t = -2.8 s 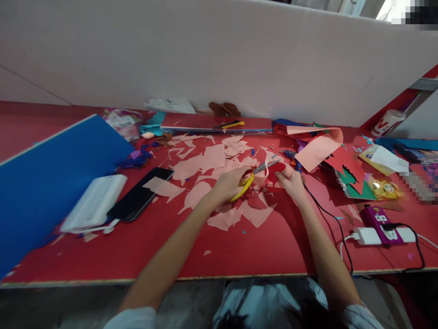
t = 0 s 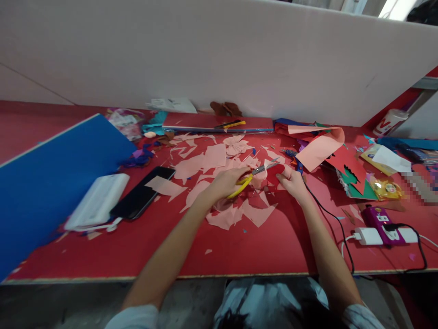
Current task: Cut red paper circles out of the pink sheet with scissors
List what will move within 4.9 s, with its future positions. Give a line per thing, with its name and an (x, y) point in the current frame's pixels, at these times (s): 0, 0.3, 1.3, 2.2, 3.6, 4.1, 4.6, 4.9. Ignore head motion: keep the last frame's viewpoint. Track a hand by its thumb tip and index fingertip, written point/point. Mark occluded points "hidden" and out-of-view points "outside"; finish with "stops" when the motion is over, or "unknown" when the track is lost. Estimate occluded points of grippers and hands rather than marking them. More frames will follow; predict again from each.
yellow and red handled scissors: (248, 178) (248, 178) (248, 178) (246, 179) (238, 175) stops
red cutout stacked on pink paper: (274, 174) (275, 174) hidden (275, 176) (262, 186) (261, 189) (257, 170) (262, 169)
left hand: (246, 181)/(251, 173) (246, 181)/(252, 174) (245, 182)/(251, 173) (242, 184)/(248, 178) (255, 178)/(254, 184) unknown

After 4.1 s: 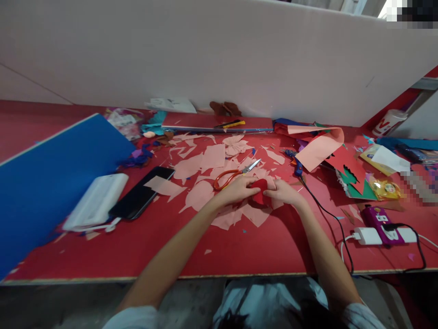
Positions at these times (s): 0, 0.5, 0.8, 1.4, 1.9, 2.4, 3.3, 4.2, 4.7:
red cutout stacked on pink paper: (260, 189) (257, 171) (262, 169) (267, 174) (267, 173) (268, 174) (267, 175) (278, 168) (280, 168)
right hand: (266, 193)/(261, 193) (269, 181)/(270, 184) (257, 185)/(260, 193) (261, 179)/(261, 190) (261, 181)/(259, 184) unknown

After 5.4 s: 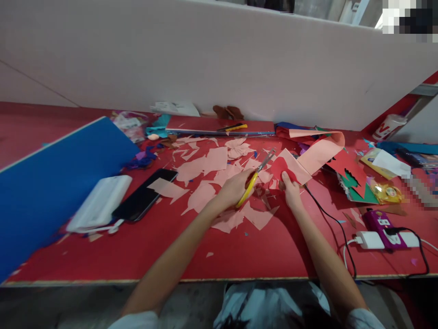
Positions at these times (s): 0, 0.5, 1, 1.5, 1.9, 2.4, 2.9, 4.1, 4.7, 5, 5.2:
red cutout stacked on pink paper: (286, 171) (285, 171) (285, 170) (285, 171) (286, 170) (286, 170) (281, 172) (279, 174) stops
left hand: (253, 185)/(257, 175) (252, 189)/(259, 175) (253, 190)/(259, 178) (254, 189)/(259, 181) (255, 186)/(257, 180) (254, 186)/(258, 176) (252, 183)/(256, 174) (249, 184)/(252, 173) (250, 182)/(252, 176) (247, 179)/(246, 173) (248, 179)/(240, 177)
right hand: (284, 172)/(286, 186) (282, 174)/(283, 188) (282, 173)/(283, 188) (282, 173)/(284, 187) (284, 172)/(287, 187) (284, 172)/(286, 187) (278, 175)/(280, 188) (275, 177)/(273, 182) (273, 178)/(270, 180) (274, 178)/(271, 179) (273, 178)/(271, 185)

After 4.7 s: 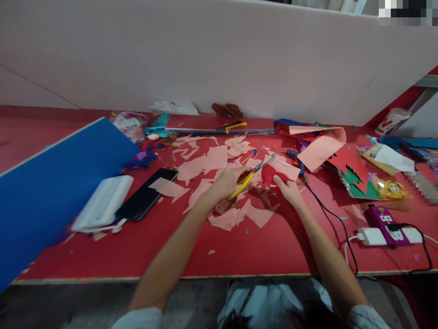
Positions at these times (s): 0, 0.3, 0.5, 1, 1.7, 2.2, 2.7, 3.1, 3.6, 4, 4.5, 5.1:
yellow and red handled scissors: (249, 176) (247, 172) (246, 175) (238, 175) (238, 175) (238, 175) (238, 175) (238, 175) (238, 175) (247, 180) (243, 174) (257, 181)
red cutout stacked on pink paper: (276, 173) (277, 172) (276, 172) (270, 176) (268, 171) (266, 174) (265, 174) (265, 174) (259, 180) (266, 177) (279, 166) (286, 163)
left hand: (250, 180)/(252, 174) (247, 177)/(246, 171) (248, 177)/(240, 175) (260, 177)/(257, 180) (260, 176)/(257, 183) (259, 177)/(257, 178) (258, 177)/(258, 178) (257, 175)/(255, 176) (251, 172)/(253, 174) (249, 178)/(243, 177) (242, 177)/(236, 173) (259, 182)/(259, 174)
right hand: (273, 176)/(271, 178) (274, 175)/(271, 177) (273, 176)/(271, 183) (267, 181)/(268, 190) (271, 174)/(275, 179) (267, 177)/(270, 180) (270, 176)/(272, 178) (273, 176)/(275, 181) (269, 181)/(271, 183) (274, 178)/(273, 179) (286, 169)/(287, 173) (292, 167)/(292, 172)

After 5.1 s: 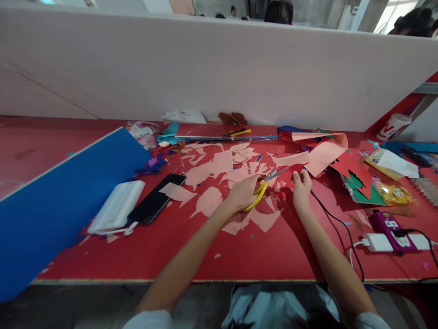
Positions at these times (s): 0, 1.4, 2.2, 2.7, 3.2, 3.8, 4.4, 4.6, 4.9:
red cutout stacked on pink paper: (289, 168) (291, 169) (288, 169) (285, 171) (284, 171) stops
left hand: (263, 186)/(263, 179) (262, 189)/(264, 182) (259, 186)/(259, 180) (259, 186)/(258, 181) (257, 189)/(257, 183) stops

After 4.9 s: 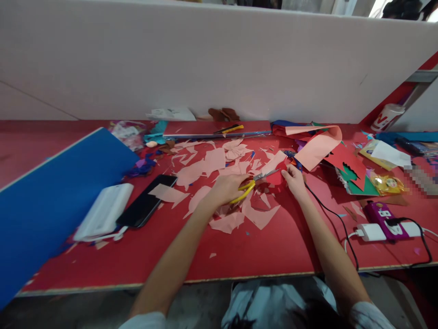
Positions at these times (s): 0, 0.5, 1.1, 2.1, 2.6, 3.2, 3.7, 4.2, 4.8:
yellow and red handled scissors: (250, 183) (252, 182) (254, 182) (259, 182) stops
left hand: (249, 186)/(249, 181) (249, 187)/(250, 180) (253, 187)/(253, 179) (258, 185)/(259, 174) (261, 186)/(260, 174) (260, 186)/(260, 176) (260, 186)/(260, 177) (263, 188)/(261, 176) (259, 185)/(259, 175)

